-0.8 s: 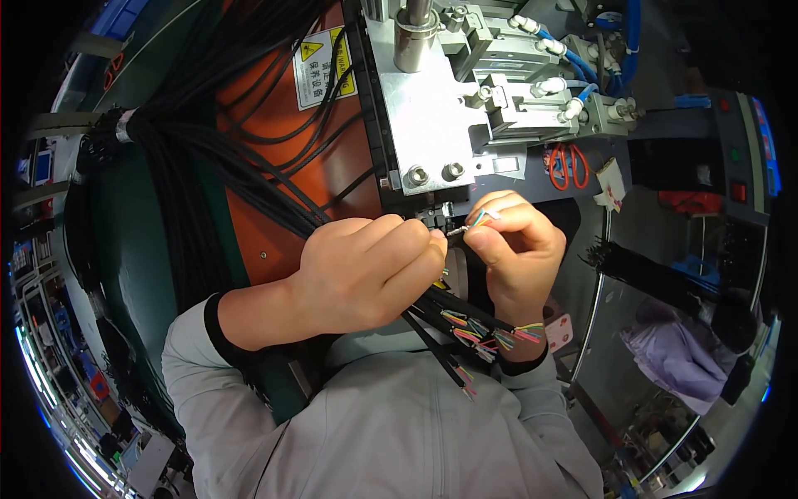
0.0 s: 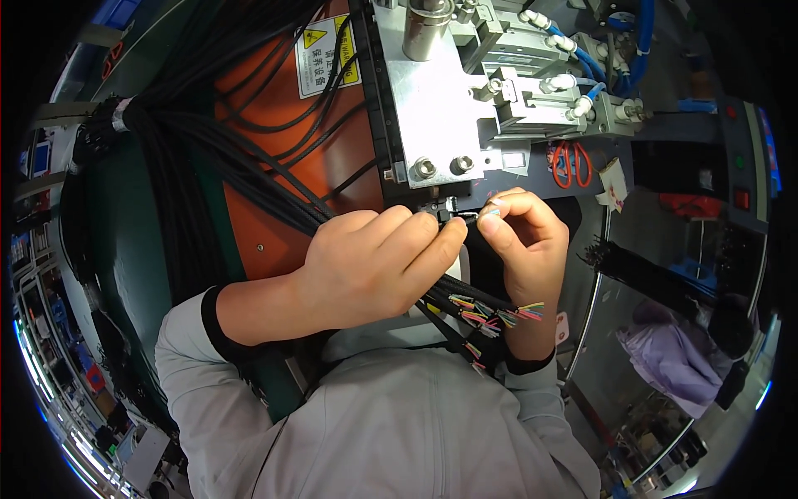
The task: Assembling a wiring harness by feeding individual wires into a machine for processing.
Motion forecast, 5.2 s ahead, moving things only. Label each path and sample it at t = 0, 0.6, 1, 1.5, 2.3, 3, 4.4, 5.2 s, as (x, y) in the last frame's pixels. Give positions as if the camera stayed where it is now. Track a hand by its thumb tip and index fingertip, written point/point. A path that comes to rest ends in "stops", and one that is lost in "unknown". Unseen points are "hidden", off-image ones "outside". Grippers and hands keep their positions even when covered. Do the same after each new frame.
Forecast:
bundle of black cables: (272, 193) (263, 192) (267, 195) (266, 201) (256, 199) (215, 167) (261, 169) (263, 177)
black cable with colored wire ends: (468, 220) (455, 221) (451, 220) (436, 199) (428, 207) hidden hidden hidden
black cable with colored wire ends: hidden hidden hidden hidden hidden (487, 264) (463, 262) (452, 228)
left hand: (425, 243)/(452, 222) (415, 236)/(448, 226) (409, 237)/(446, 228) (400, 243)/(423, 219) (393, 240)/(402, 227) (433, 287)/(457, 250) (449, 262)/(428, 246) (432, 244)/(430, 228)
right hand: (475, 224)/(486, 218) (473, 223)/(475, 218) (465, 220)/(468, 216) (453, 201)/(460, 203) (454, 197)/(461, 202) (470, 282)/(499, 274) (437, 277)/(478, 248) (450, 233)/(481, 235)

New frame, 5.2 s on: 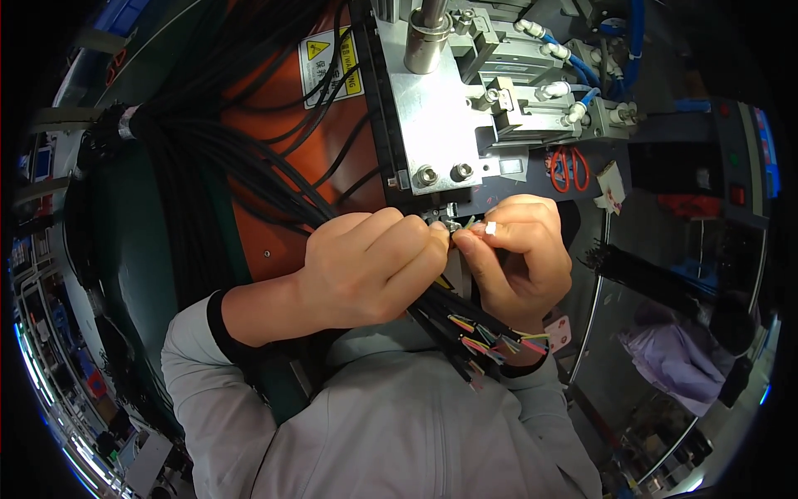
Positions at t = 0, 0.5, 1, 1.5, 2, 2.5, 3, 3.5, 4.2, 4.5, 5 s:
bundle of black cables: (277, 185) (283, 194) (280, 194) (275, 200) (281, 194) (275, 185) (275, 181) (267, 197) (273, 202) (275, 205) (266, 212)
black cable with colored wire ends: (453, 231) (455, 226) (456, 225) (435, 210) (444, 208) (442, 207) hidden hidden hidden hidden hidden
black cable with colored wire ends: hidden hidden hidden hidden hidden hidden hidden (476, 256) (466, 239) (477, 239) (443, 209)
left hand: (434, 247)/(433, 231) (424, 254)/(442, 229) (418, 245)/(444, 223) (403, 248)/(432, 224) (415, 236)/(438, 211) (408, 238)/(422, 218) (420, 249)/(439, 221) (455, 271)/(454, 244) (435, 255)/(447, 239) (430, 259)/(462, 237) (411, 242)/(433, 213)
right hand: (450, 236)/(479, 236) (464, 232)/(483, 234) (465, 235)/(475, 226) (454, 212)/(458, 213) (456, 210)/(460, 209) (462, 202)/(469, 195) (508, 277)/(518, 264) (469, 267)/(499, 240) (478, 234)/(498, 238) (486, 237)/(494, 240) (458, 210)/(462, 211)

